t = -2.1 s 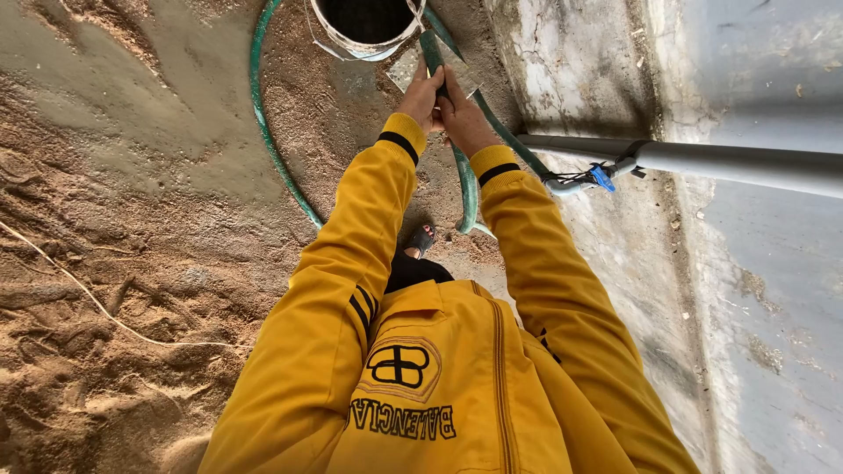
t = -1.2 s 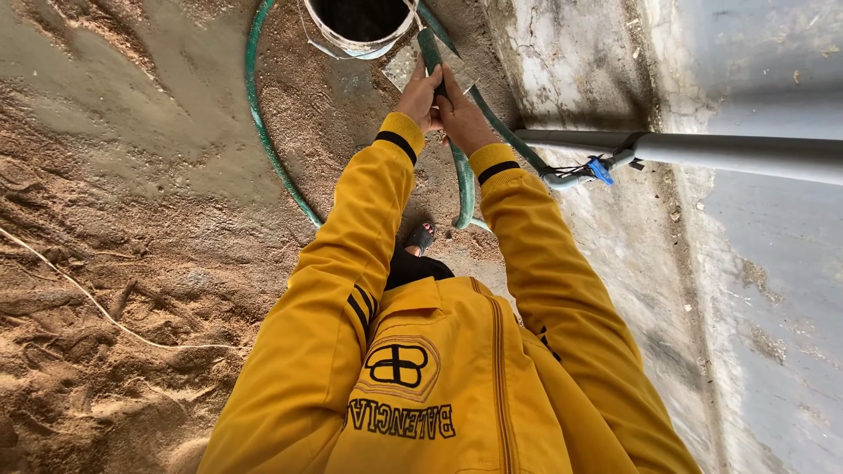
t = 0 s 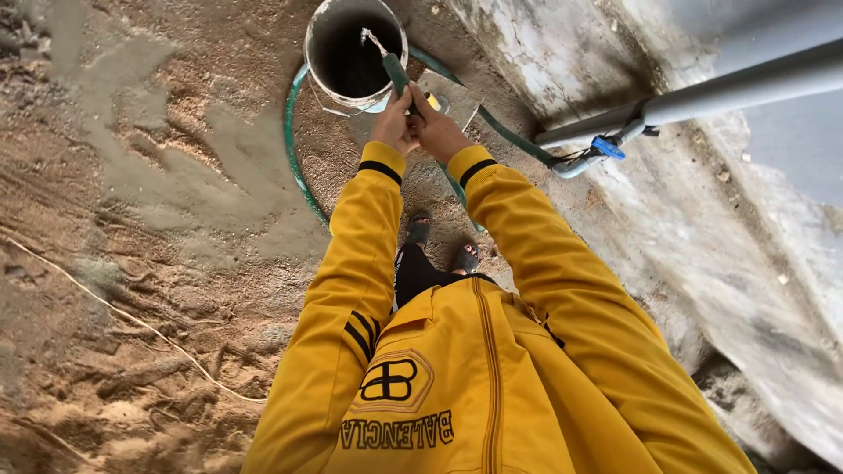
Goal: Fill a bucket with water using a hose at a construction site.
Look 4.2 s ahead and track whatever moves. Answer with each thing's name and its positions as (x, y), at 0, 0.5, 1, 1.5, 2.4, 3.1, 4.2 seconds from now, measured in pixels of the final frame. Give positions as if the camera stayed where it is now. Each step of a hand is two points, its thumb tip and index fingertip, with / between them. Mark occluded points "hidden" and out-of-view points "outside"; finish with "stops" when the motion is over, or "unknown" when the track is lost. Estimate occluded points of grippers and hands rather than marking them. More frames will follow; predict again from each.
green garden hose: (400, 82) (392, 80) (393, 81) (393, 79) (409, 72) (469, 134) (464, 130)
left hand: (406, 85)/(396, 81) (399, 82)/(387, 83) (400, 80)/(388, 81) (398, 77)/(387, 80) (424, 115)/(418, 99) (442, 91)/(436, 75) (438, 88)/(434, 72)
right hand: (410, 120)/(407, 81) (405, 117)/(399, 79) (401, 122)/(395, 82) (402, 117)/(397, 79) (419, 94)/(412, 52) (418, 75)/(406, 34) (415, 71)/(403, 29)

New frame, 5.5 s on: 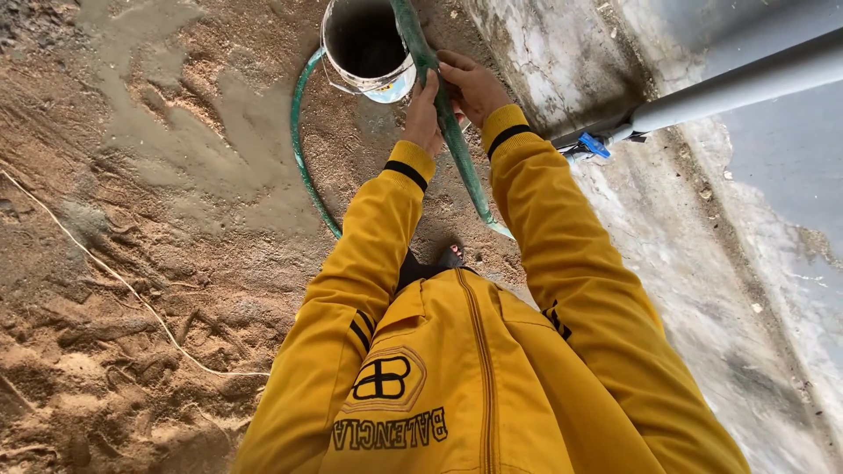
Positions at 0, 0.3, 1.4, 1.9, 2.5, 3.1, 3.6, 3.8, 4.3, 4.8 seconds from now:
left hand: (428, 72)/(442, 71) (412, 63)/(426, 66) stops
right hand: (444, 67)/(437, 52) (450, 77)/(443, 69) (436, 88)/(423, 90) (438, 84)/(425, 102) (438, 88)/(427, 105) (438, 87)/(427, 100) (438, 87)/(428, 111) (437, 87)/(427, 109) (436, 88)/(424, 103) (431, 89)/(419, 101)

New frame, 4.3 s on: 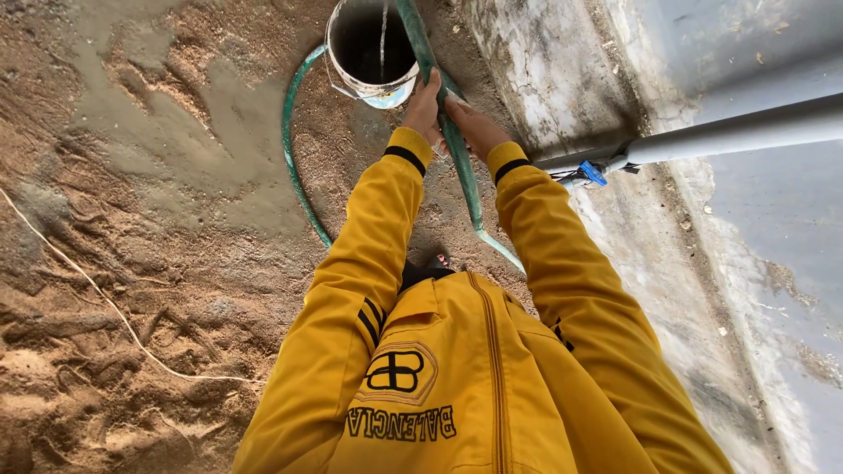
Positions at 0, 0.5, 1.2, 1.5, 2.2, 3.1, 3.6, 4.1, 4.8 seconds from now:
left hand: (430, 70)/(438, 75) (428, 69)/(440, 78) (429, 58)/(416, 70) (428, 65)/(418, 73) (419, 65)/(439, 85) (427, 65)/(445, 87) (428, 64)/(447, 85) stops

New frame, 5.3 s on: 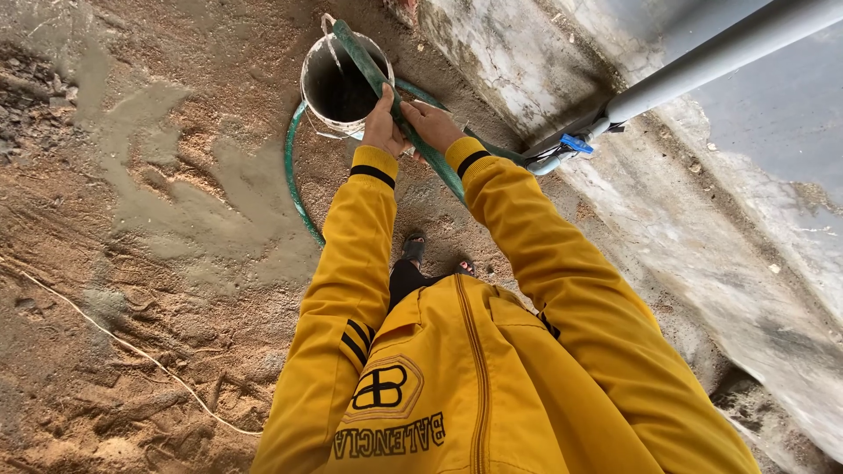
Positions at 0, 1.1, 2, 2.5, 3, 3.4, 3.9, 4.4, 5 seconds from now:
right hand: (403, 106)/(398, 113) (409, 106)/(403, 111) (407, 109)/(402, 112) (390, 109)/(394, 111) (386, 111)/(393, 113) (389, 111)/(395, 111) (393, 110)/(398, 112) (388, 112)/(395, 113) (403, 109)/(407, 110)

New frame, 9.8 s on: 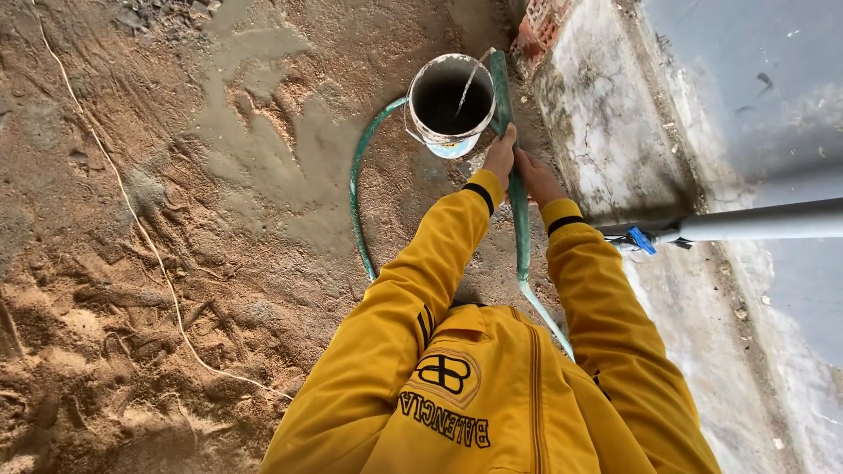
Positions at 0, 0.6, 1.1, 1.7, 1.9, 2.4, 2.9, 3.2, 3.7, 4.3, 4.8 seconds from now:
green garden hose: (518, 191) (515, 188) (514, 198) (519, 203) (520, 203) (522, 207) (508, 202) (509, 203) (506, 190) stops
left hand: (515, 119)/(509, 133) (510, 119)/(513, 138) (504, 128)/(518, 151) (502, 135)/(525, 154) (508, 133)/(525, 157) (506, 137)/(525, 152) (494, 139)/(509, 161) (496, 151)/(512, 172) (492, 134)/(508, 155) (475, 133)/(493, 141) (479, 133)/(498, 141)
right hand: (506, 149)/(509, 151) (512, 147)/(515, 148) (505, 156)/(510, 158) (516, 159)/(511, 172) (521, 162)/(515, 167) (520, 163)/(517, 168) (549, 177)/(555, 171) (518, 221)/(514, 226) (521, 183)/(521, 183) (472, 118)/(475, 78) (476, 117)/(480, 77)

